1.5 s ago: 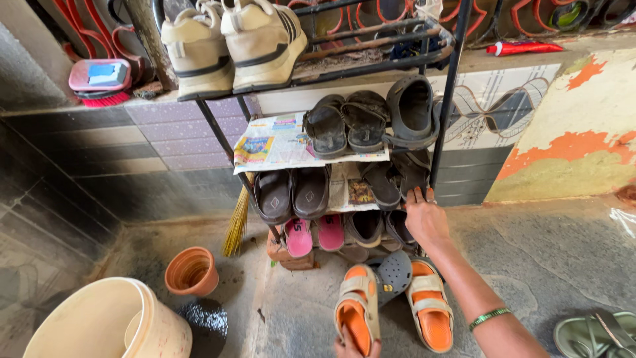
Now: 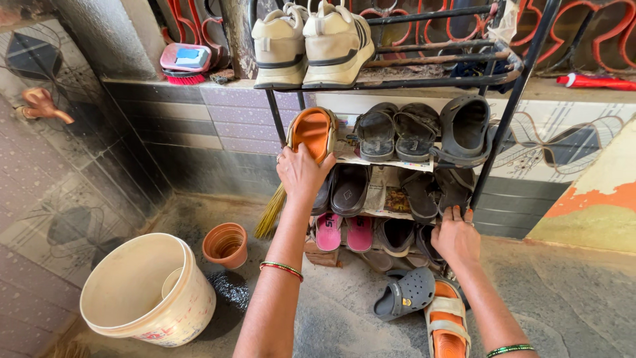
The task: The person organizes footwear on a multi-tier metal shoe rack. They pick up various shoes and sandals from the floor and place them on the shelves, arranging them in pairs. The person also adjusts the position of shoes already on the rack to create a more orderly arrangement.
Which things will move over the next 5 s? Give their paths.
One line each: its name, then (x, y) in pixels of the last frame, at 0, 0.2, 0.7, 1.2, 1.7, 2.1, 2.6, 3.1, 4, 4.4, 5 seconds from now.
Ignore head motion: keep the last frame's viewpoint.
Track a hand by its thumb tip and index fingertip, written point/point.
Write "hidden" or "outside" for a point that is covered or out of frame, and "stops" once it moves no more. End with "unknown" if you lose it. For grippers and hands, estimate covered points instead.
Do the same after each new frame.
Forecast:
orange and beige sandal: (447, 320) (447, 320) (447, 320) (447, 320) (447, 320) (447, 320) (447, 320) (447, 320) (452, 326) (455, 324) (513, 245)
black strapped sandal: (376, 131) (376, 131) (376, 131) (376, 131) (376, 129) (364, 109) (421, 112) stops
left hand: (335, 157)/(303, 153) (336, 157)/(295, 142) (318, 152)/(294, 146) (380, 152)/(363, 131) (394, 153)/(368, 140) (385, 133)/(360, 122) (454, 132)/(419, 120) (431, 172)/(394, 142) (409, 210)/(395, 154) stops
right hand: (440, 226)/(451, 208) (439, 229)/(452, 211) (435, 227)/(453, 210) (434, 226)/(453, 207) (436, 229)/(453, 210) (434, 228)/(453, 209) (436, 228)/(453, 210) (435, 229)/(453, 210) (460, 319)/(470, 291) (468, 317)/(468, 302) (519, 257)/(545, 260)

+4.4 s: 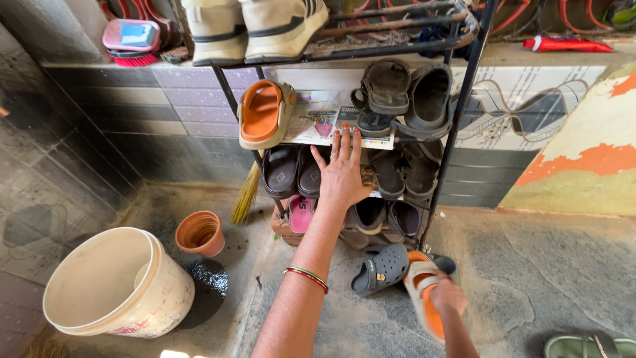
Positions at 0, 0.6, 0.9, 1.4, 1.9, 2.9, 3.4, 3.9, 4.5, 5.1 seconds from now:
orange and beige sandal: (426, 293) (475, 215) (378, 212) (293, 117) (286, 105) (300, 104) stops
left hand: (370, 188)/(353, 129) (369, 190)/(350, 129) (327, 165)/(309, 127) (307, 171)/(293, 144) (304, 180)/(286, 140) (315, 165)/(282, 135) (297, 161)/(275, 131) (286, 161)/(280, 133) (319, 174)/(316, 140) (322, 182)/(320, 140)
right hand: (439, 286)/(439, 271) (481, 226)/(505, 227) (397, 213)/(412, 192) (320, 94)/(321, 80) (287, 145)/(297, 117) (299, 146)/(308, 118) (312, 153)/(312, 111) (328, 175)/(317, 131) (334, 188)/(336, 170) (346, 190)/(340, 183)

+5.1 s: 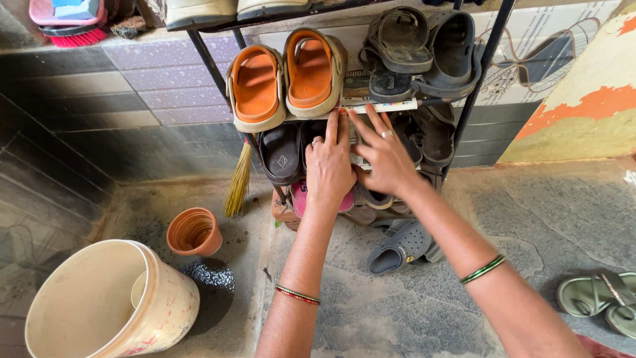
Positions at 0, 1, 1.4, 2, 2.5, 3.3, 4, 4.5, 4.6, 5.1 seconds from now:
grey clog with charm: (399, 248) (389, 254) (348, 257) (375, 192) (369, 173) (430, 126) (517, 36) (498, 42) (494, 45) (512, 35)
left hand: (344, 162)/(340, 113) (345, 164)/(341, 113) (340, 155)/(340, 129) (381, 210)/(354, 179) (366, 183)/(357, 168) (403, 156)/(386, 130) (423, 94)/(369, 70) (401, 94)/(357, 87) (402, 94)/(360, 88) (482, 81)/(450, 53)
right hand: (369, 168)/(361, 161) (393, 268)/(403, 240) (366, 254)/(365, 233) (406, 200)/(431, 177) (390, 176)/(403, 152) (452, 166)/(457, 126) (533, 95)/(555, 67) (518, 97)/(533, 74) (515, 97)/(531, 73) (526, 91)/(553, 67)

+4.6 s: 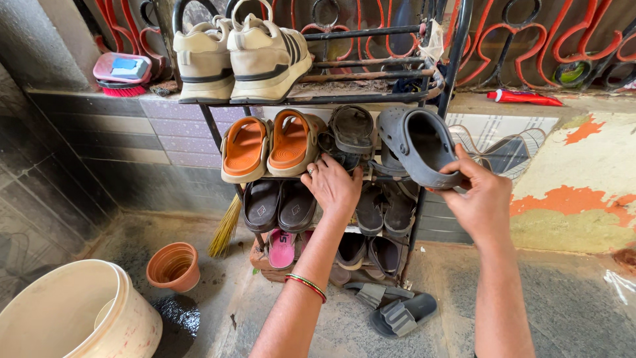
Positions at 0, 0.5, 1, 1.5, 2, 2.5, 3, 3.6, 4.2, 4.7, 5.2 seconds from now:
grey clog: (390, 162) (394, 148) (388, 145) (394, 206) (356, 218) (344, 204) (364, 202) stops
grey clog with charm: (418, 144) (426, 139) (430, 141) (495, 196) (423, 219) (393, 197) (398, 192) stops
left hand: (359, 169)/(326, 160) (421, 168)/(398, 144) (402, 165)/(385, 162) (392, 267)/(384, 255) (356, 259)/(349, 252) (355, 230)/(342, 226) (374, 233)/(372, 211) (361, 226)/(351, 202) (342, 213)/(345, 200) (360, 216)/(349, 194) (362, 224)/(348, 200)
right hand: (435, 185)/(445, 169) (438, 182)/(456, 167) (440, 178)/(461, 159) (516, 239)/(531, 216) (435, 251)/(433, 224) (393, 235)/(398, 222) (386, 228)/(395, 208) (395, 223)/(395, 211) (395, 224)/(396, 219) (392, 223)/(393, 210) (367, 207)/(367, 199)

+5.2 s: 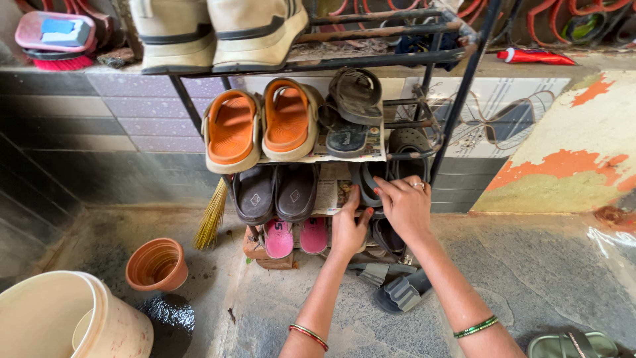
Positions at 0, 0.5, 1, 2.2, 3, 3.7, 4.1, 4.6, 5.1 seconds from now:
grey slide sandal: (403, 291) (403, 291) (403, 291) (343, 311) (336, 236) (320, 211) (326, 192) stops
left hand: (371, 208)/(354, 182) (368, 219)/(357, 185) (338, 239)/(343, 205) (352, 302)/(342, 290) (329, 254)/(304, 215) (317, 218)/(302, 198) (317, 227)/(294, 204) (311, 252)/(298, 205) (317, 259)/(300, 203)
right hand: (377, 189)/(377, 180) (379, 193)/(377, 177) (409, 256)/(407, 249) (349, 288)/(347, 288) (348, 236)/(344, 207) (328, 257)/(326, 241) (331, 216)/(339, 206) (315, 210)/(327, 200) (326, 218)/(331, 196)

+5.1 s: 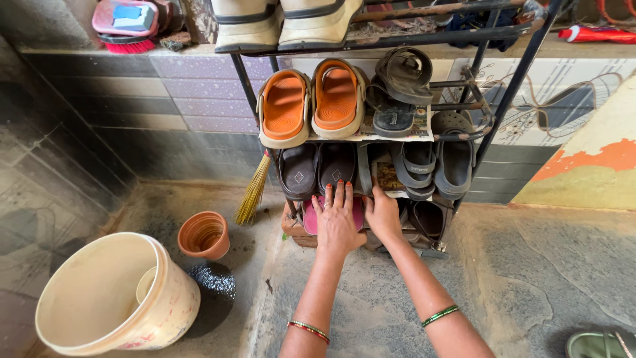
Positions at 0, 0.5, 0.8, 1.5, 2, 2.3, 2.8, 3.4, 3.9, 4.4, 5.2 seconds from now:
grey slide sandal: (422, 252) (422, 252) (422, 252) (418, 250) (385, 271) (342, 307) (354, 243) (349, 190) (381, 185) (393, 185) (369, 167)
left hand: (359, 236)/(344, 182) (364, 234)/(347, 183) (363, 234)/(347, 183) (366, 237)/(347, 183) (363, 236)/(347, 181) (357, 238)/(343, 183) (354, 201)/(340, 175) (365, 196)/(354, 188) (364, 183)/(368, 181) (363, 213)/(366, 179) (352, 229)/(364, 190)
right hand: (367, 198)/(373, 177) (373, 209)/(376, 196) (404, 223)/(383, 216) (435, 280)/(417, 264) (404, 287)/(392, 265) (354, 321)/(344, 288) (377, 266)/(371, 225) (360, 228)/(369, 174) (391, 234)/(380, 194) (397, 216)/(384, 192) (377, 194)/(377, 181)

